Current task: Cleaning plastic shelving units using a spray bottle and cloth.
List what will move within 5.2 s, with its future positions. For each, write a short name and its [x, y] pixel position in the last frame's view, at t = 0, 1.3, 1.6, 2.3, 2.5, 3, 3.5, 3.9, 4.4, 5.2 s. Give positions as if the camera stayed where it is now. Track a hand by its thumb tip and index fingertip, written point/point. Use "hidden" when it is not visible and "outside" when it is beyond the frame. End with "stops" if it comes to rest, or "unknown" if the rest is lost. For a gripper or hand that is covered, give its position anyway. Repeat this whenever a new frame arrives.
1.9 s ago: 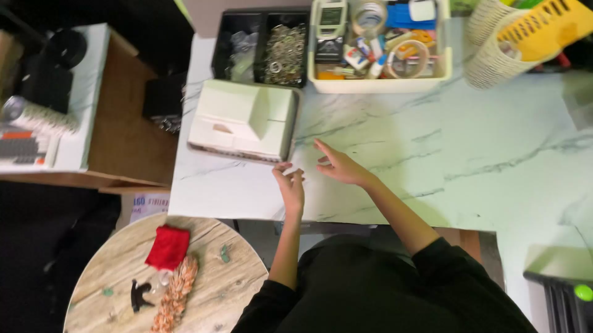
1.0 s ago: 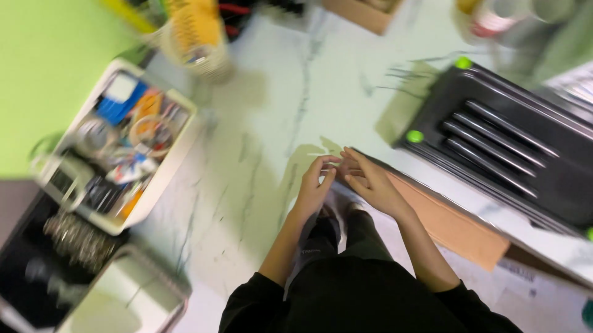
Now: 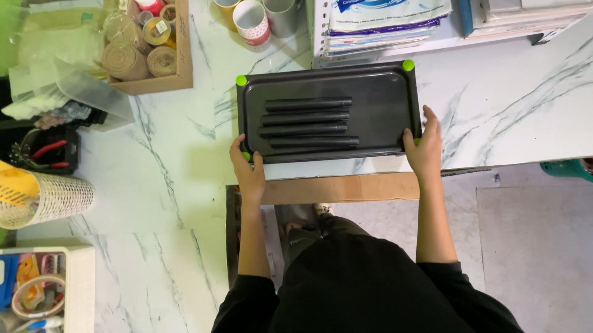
black plastic tube: [314, 142] [257, 155] [241, 150] [218, 203] [212, 218] [196, 254] [161, 303] [157, 324] outside [213, 287]
black plastic tube: [304, 130] [248, 146] [223, 142] [186, 203] [174, 224] [141, 278] outside outside stops
black plastic tube: [306, 117] [246, 133] [231, 129] [208, 189] [201, 206] [185, 248] [143, 299] [142, 308] [128, 305] [135, 290]
black plastic tube: [309, 104] [247, 112] [230, 119] [211, 137] [192, 150] [170, 248] [139, 289] [132, 301] [118, 298] [131, 284]
left hand: [256, 153]/[242, 135] [233, 162]/[221, 150] [238, 162]/[210, 146] [223, 169]/[190, 159] [210, 185]/[187, 176] [191, 257]/[186, 260] [180, 294]/[155, 305] [179, 318]/[156, 327] [177, 323]/outside outside
right hand: [412, 129]/[425, 105] [275, 156]/[263, 113] [259, 156]/[238, 113] [244, 156]/[222, 130] [227, 162]/[202, 142] [193, 260]/[165, 241] [177, 297]/[146, 291] [179, 304]/[148, 295] [174, 295]/[142, 295] outside

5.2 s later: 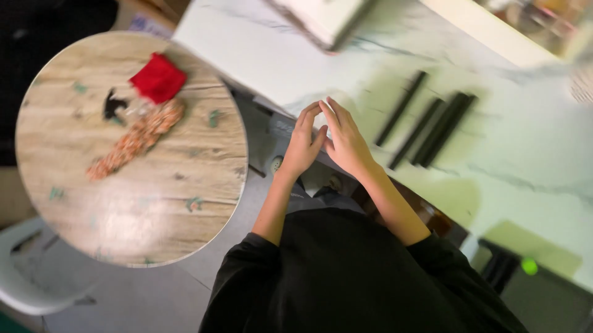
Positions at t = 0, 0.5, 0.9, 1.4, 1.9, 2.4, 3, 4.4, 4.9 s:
red cloth: [158, 79] [158, 79] [168, 113] [109, 122] [152, 161] [136, 153] [102, 114] [90, 92] [87, 91]
clear spray bottle with black trigger: [125, 107] [125, 107] [125, 107] [125, 107] [156, 112] [174, 119] [131, 137] [120, 120] [115, 124]
left hand: [326, 129]/[324, 106] [199, 144]/[189, 132] [188, 144]/[182, 135] [145, 136]/[149, 130] [162, 166]/[173, 162] [153, 156]/[164, 153] [102, 127]/[127, 114] [86, 98]/[108, 88] [80, 97]/[103, 86]
right hand: [325, 134]/[321, 101] [215, 146]/[209, 135] [201, 120]/[204, 104] [144, 142]/[144, 139] [169, 121]/[162, 92] [181, 119]/[181, 105] [153, 144]/[145, 137] [141, 117]/[135, 117] [139, 123]/[131, 120]

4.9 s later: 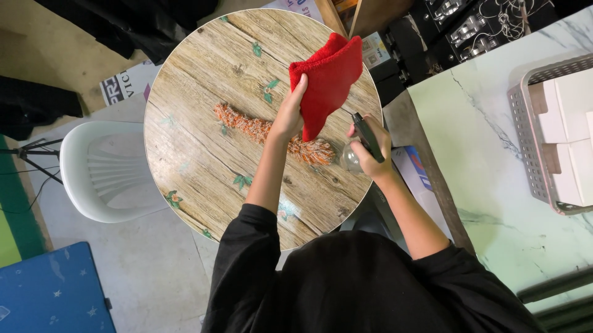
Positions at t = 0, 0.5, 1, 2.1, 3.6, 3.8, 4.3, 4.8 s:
red cloth: [326, 81] [320, 73] [313, 92] [285, 90] [302, 72] [296, 70] [303, 105] [309, 128]
clear spray bottle with black trigger: [359, 146] [360, 156] [359, 141] [347, 148] [342, 150] [344, 149] [336, 133] [397, 117]
left hand: [302, 76]/[319, 68] [291, 65]/[311, 58] [298, 89]/[303, 75] [276, 69]/[277, 56] [271, 66]/[287, 54] [279, 69]/[292, 59] [292, 95]/[304, 89] [298, 116]/[312, 118]
right hand: [356, 141]/[352, 134] [354, 150]/[348, 138] [351, 134]/[346, 128] [337, 140]/[335, 136] [333, 143]/[329, 138] [335, 143]/[330, 135] [322, 134]/[336, 106] [335, 147]/[342, 117]

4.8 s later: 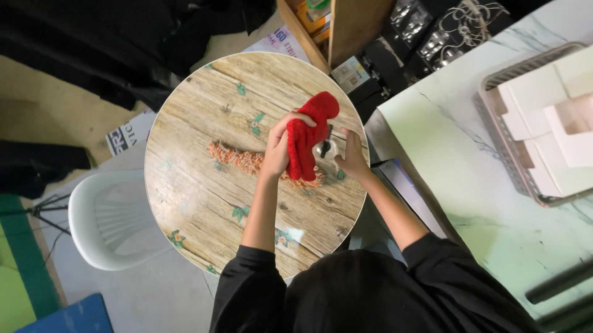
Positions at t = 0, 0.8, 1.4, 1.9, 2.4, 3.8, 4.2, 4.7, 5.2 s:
black plastic tube: [562, 280] [562, 280] outside outside hidden hidden outside hidden hidden
black plastic tube: [570, 308] [570, 308] [570, 308] [570, 308] [570, 308] [570, 308] [570, 308] outside outside
red cloth: [308, 134] [531, 225] outside outside outside outside outside outside outside
left hand: [297, 123]/[310, 124] [567, 176]/[580, 190] [551, 206]/[560, 181] outside outside outside [578, 166]/[578, 133] [573, 226]/[584, 200] outside
right hand: [337, 157]/[342, 127] [534, 235]/[533, 210] outside outside outside outside outside outside outside

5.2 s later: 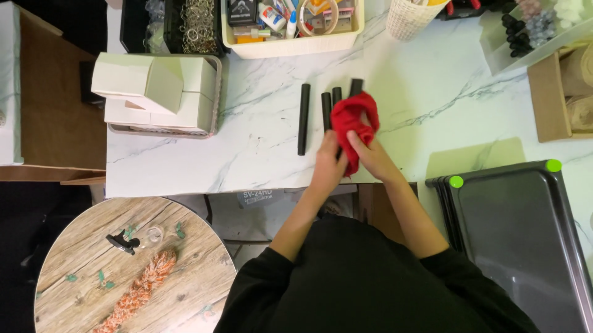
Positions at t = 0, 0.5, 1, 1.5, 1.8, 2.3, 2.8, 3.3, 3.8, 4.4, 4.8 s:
black plastic tube: [350, 116] [397, 132] [394, 121] [371, 129] [337, 125] [311, 121] stops
black plastic tube: [327, 111] [327, 111] [327, 111] [327, 111] [327, 111] [327, 111] [332, 124] [370, 120] [403, 144] [385, 102] [361, 115]
red cloth: [354, 125] [389, 108] [375, 114] [359, 146] [344, 165] [350, 168] [359, 160] [349, 128] [392, 105] [361, 141] [359, 151]
left hand: [348, 147]/[344, 132] [373, 175]/[376, 150] [373, 161]/[362, 138] [340, 126]/[339, 118] [302, 112]/[310, 111] [297, 117]/[282, 103] [333, 137]/[318, 141] [346, 157]/[346, 151] [371, 183]/[375, 157] [355, 165]/[348, 144] [347, 147]/[339, 123]
right hand: [354, 131]/[346, 125] [431, 74]/[414, 68] [381, 101]/[406, 76] [377, 115]/[358, 117] [342, 134]/[330, 134] [345, 150]/[341, 141] [365, 138]/[358, 133] [345, 139]/[351, 104] [425, 64]/[416, 63] [364, 126]/[367, 116] [376, 120]/[349, 122]

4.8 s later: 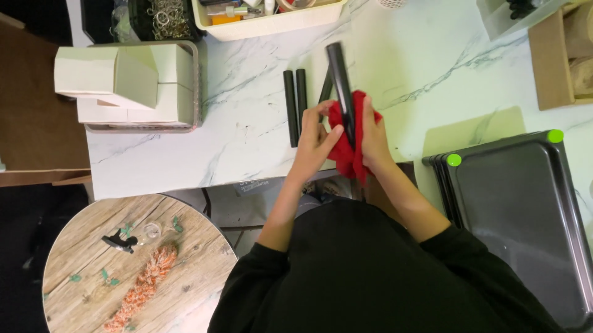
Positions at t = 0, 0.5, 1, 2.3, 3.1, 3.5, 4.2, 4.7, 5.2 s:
black plastic tube: [343, 91] [271, 110] [285, 108] stops
black plastic tube: [326, 88] [326, 88] [324, 95] [349, 133] [341, 130] [349, 105] [335, 105] stops
red cloth: [354, 132] [351, 144] [369, 124] [347, 99] [343, 144] [351, 160] [355, 163] [423, 170] outside
left hand: [341, 129]/[332, 104] [279, 112]/[276, 112] [327, 120]/[312, 108] [339, 139]/[359, 147] [335, 105]/[338, 107] [323, 96]/[318, 87] [337, 125]/[335, 101] [399, 142]/[402, 121] [540, 156]/[547, 141]
right hand: [370, 99]/[343, 102] [360, 109]/[347, 118] [401, 97]/[380, 92] [387, 69]/[363, 58] [350, 121]/[337, 120] [354, 138]/[360, 133] [346, 147]/[346, 123] [465, 167]/[450, 154] outside

